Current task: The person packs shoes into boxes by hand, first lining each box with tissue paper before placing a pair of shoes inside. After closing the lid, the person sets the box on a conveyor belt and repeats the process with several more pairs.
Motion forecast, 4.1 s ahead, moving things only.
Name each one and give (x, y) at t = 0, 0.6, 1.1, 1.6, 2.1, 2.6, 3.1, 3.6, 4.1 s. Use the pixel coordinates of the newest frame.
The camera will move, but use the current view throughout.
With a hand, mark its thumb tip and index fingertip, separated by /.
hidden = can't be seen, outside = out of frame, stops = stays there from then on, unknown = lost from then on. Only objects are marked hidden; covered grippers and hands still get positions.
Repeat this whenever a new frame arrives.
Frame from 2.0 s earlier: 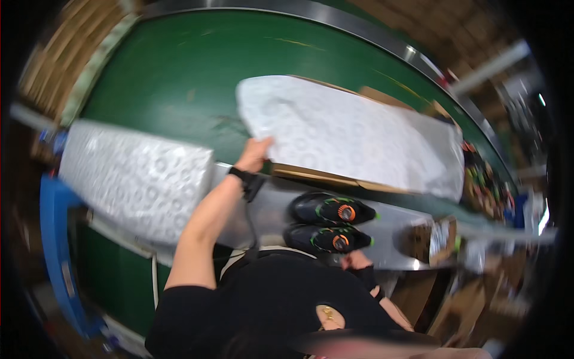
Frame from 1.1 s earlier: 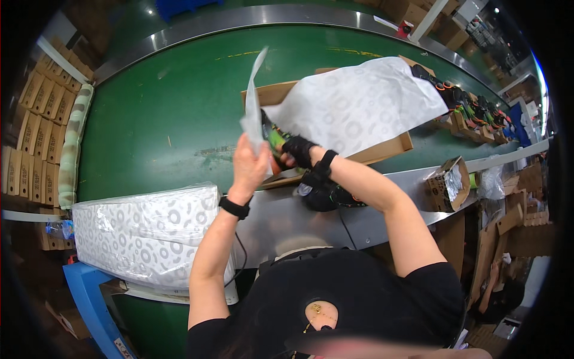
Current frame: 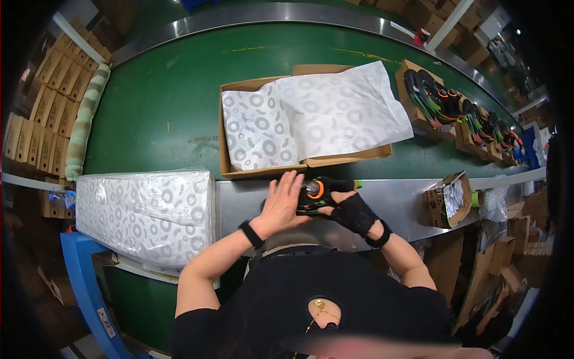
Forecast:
brown cardboard shoe box: (303, 123) (303, 123) (259, 98) (256, 117) (174, 195) (127, 309) (123, 344) hidden hidden
black and green sneaker: (309, 196) (275, 114) hidden hidden hidden hidden hidden hidden hidden
small white sachet: hidden hidden hidden hidden hidden (328, 204) (338, 204) (327, 198) (310, 205)
black and green sneaker: (420, 97) (420, 97) (420, 97) (420, 97) (420, 97) (420, 97) (420, 97) (420, 97) (405, 99)
black and green sneaker: (437, 94) (437, 94) (437, 94) (437, 94) (437, 94) (437, 94) (437, 94) (437, 94) (422, 88)
left hand: (310, 218)/(305, 180) (273, 109)/(279, 115) (222, 124)/(233, 127) (250, 147)/(247, 151) (187, 196)/(201, 185) (143, 282)/(156, 273) (342, 213)/(346, 206) (323, 197)/(328, 200) (307, 208)/(311, 212)
right hand: (323, 211)/(335, 206) (325, 188)/(323, 182) (315, 153)/(311, 128) (318, 160)/(299, 145) (306, 202)/(294, 187) (330, 204)/(323, 194) (347, 206)/(347, 198) (365, 182)/(365, 179) (426, 102)/(428, 98)

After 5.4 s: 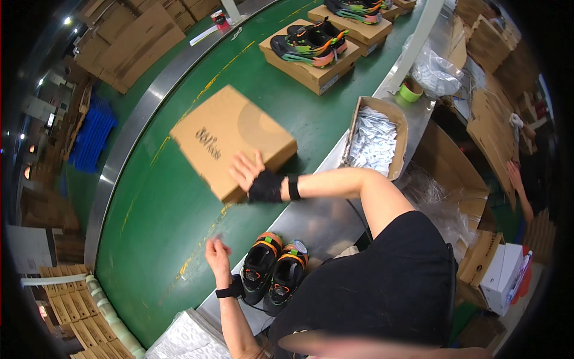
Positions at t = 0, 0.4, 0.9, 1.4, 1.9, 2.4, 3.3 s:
brown cardboard shoe box: (233, 142) (222, 181) (224, 186) stops
white patterned tissue sheet: hidden hidden hidden (189, 351) (189, 353) outside (222, 197)
left hand: (221, 240)/(223, 237) (226, 242)/(218, 240) (181, 307)/(183, 303) (208, 338)/(201, 343) (206, 338)/(207, 340) (157, 337)/(159, 334) (196, 277)/(197, 280)
right hand: (244, 186)/(232, 169) (278, 170)/(283, 153) (314, 209)/(317, 180) (326, 190)/(321, 164) (321, 166)/(324, 149) (233, 260)/(195, 235) (342, 46)/(351, 42)

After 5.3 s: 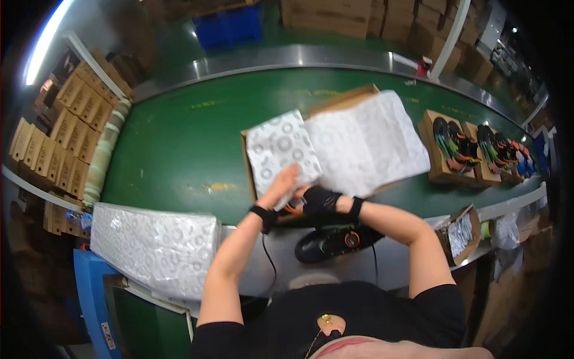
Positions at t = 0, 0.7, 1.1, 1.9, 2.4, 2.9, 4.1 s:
brown cardboard shoe box: (314, 153) (314, 153) (314, 153) (309, 153) (263, 166) (267, 215) (304, 281)
black and green sneaker: (294, 205) (264, 213) (264, 213) hidden hidden hidden hidden
black and green sneaker: (339, 242) (341, 238) (322, 224) (291, 165) hidden hidden hidden
white patterned tissue sheet: (341, 148) (318, 154) (318, 154) (318, 154) hidden hidden hidden
left hand: (296, 172)/(299, 172) (331, 222)/(321, 206) (315, 250)/(299, 221) (303, 163)/(305, 170) (248, 195)/(255, 199) (257, 235)/(262, 234) (290, 314)/(288, 295)
right hand: (299, 209)/(293, 200) (364, 257)/(367, 239) (341, 236)/(346, 227) (350, 188)/(346, 186) (319, 191)/(296, 177) (332, 222)/(308, 219) (261, 222)/(271, 210)

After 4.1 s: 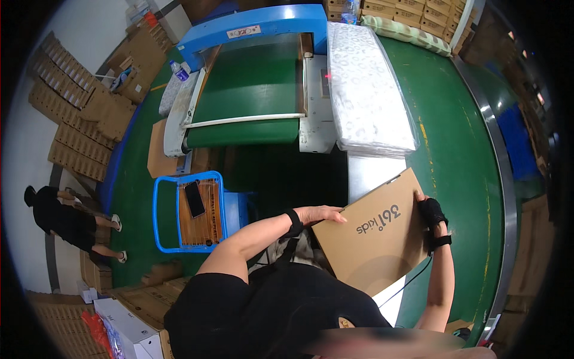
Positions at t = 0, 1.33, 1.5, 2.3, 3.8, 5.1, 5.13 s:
brown cardboard shoe box: (375, 235) (251, 35) (251, 35) hidden hidden hidden hidden
brown cardboard shoe box: (437, 347) (437, 347) (437, 347) (436, 332) (443, 260) (455, 287) (458, 288)
black and green sneaker: (464, 336) (464, 336) (464, 336) (464, 336) (449, 249) (371, 243) (371, 243)
black and green sneaker: (471, 340) (471, 340) (471, 340) (471, 340) (459, 269) (395, 245) (395, 245)
left hand: (344, 222)/(352, 220) (265, 94)/(267, 99) (321, 119)/(322, 120) (350, 207)/(372, 183) (361, 214)/(371, 187) (438, 236)/(448, 220) (434, 231)/(445, 217)
right hand: (415, 193)/(417, 203) (332, 192)/(338, 189) (335, 211)/(344, 209) (418, 353)/(414, 349) (426, 279)/(439, 278) (438, 319)/(442, 322) (432, 325)/(436, 327)

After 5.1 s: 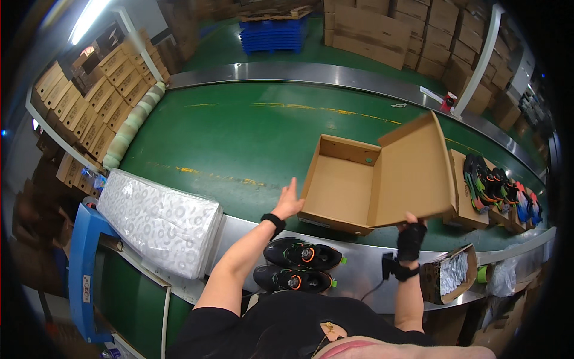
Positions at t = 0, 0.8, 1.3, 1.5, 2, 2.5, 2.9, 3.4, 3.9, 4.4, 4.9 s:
brown cardboard shoe box: (375, 180) (348, 190) stops
black and green sneaker: (294, 279) (294, 279) (294, 279) (294, 279) (294, 279) (294, 279) (294, 279) (292, 278) (319, 180) (292, 214) hidden
small white sachet: hidden hidden (404, 197) (345, 186) (289, 207) hidden hidden hidden hidden hidden hidden
white patterned tissue sheet: hidden (156, 224) (162, 220) (161, 223) (168, 219) (306, 175) (362, 189) (353, 182) (332, 180) (342, 172) (341, 167)
left hand: (305, 196)/(296, 178) (222, 216)/(222, 208) (192, 233)/(177, 227) (182, 239)/(174, 239) (139, 197)/(146, 200) (335, 198)/(331, 170) (265, 194)/(254, 186) (281, 195)/(282, 194) (237, 178)/(238, 175) (319, 200)/(319, 191) (313, 237)/(313, 207)
right hand: (406, 216)/(412, 207) (389, 176)/(388, 175) (417, 192)/(417, 194) (367, 168)/(372, 179) (325, 217)/(321, 209) (411, 177)/(407, 178) (467, 214)/(474, 220) (316, 290)/(320, 289) (320, 193)/(327, 195) (343, 226)/(340, 223) (342, 257)/(344, 256)

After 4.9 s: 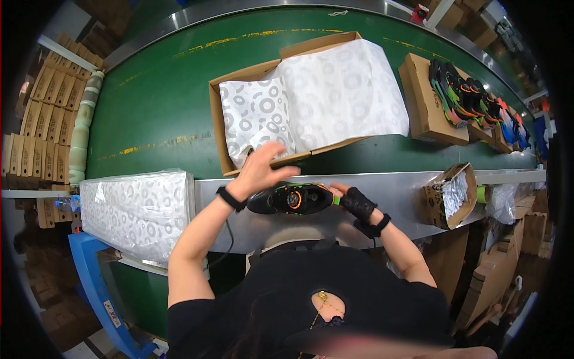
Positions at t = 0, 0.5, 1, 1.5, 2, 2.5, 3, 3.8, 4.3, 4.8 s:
brown cardboard shoe box: (296, 108) (296, 108) (295, 98) (252, 116) (267, 112) (122, 178) (128, 236) outside hidden hidden
black and green sneaker: (291, 198) (264, 142) (278, 110) hidden hidden hidden hidden hidden hidden hidden
brown cardboard shoe box: (432, 102) (432, 102) (432, 102) (432, 102) (432, 102) (432, 102) (432, 102) (432, 102) (432, 102) (356, 93)
pair of black and green sneakers: (455, 92) (455, 92) (455, 92) (455, 92) (455, 92) (443, 86) (431, 89) (332, 201) (299, 210) (306, 210)
left hand: (294, 181)/(285, 144) (253, 143)/(266, 139) (259, 112)/(273, 120) (225, 142)/(235, 150) (222, 138)/(237, 135) (178, 176)/(177, 158) (193, 140)/(193, 130) (310, 173)/(300, 164) (281, 181)/(275, 168) (315, 164)/(299, 160)
right hand: (333, 192)/(334, 188) (321, 163)/(318, 170) (328, 138)/(340, 121) (301, 151)/(282, 137) (296, 142)/(287, 127) (452, 86)/(454, 85) (442, 92)/(447, 90) (338, 183)/(345, 166) (309, 220)/(310, 209) (310, 120)/(306, 107)

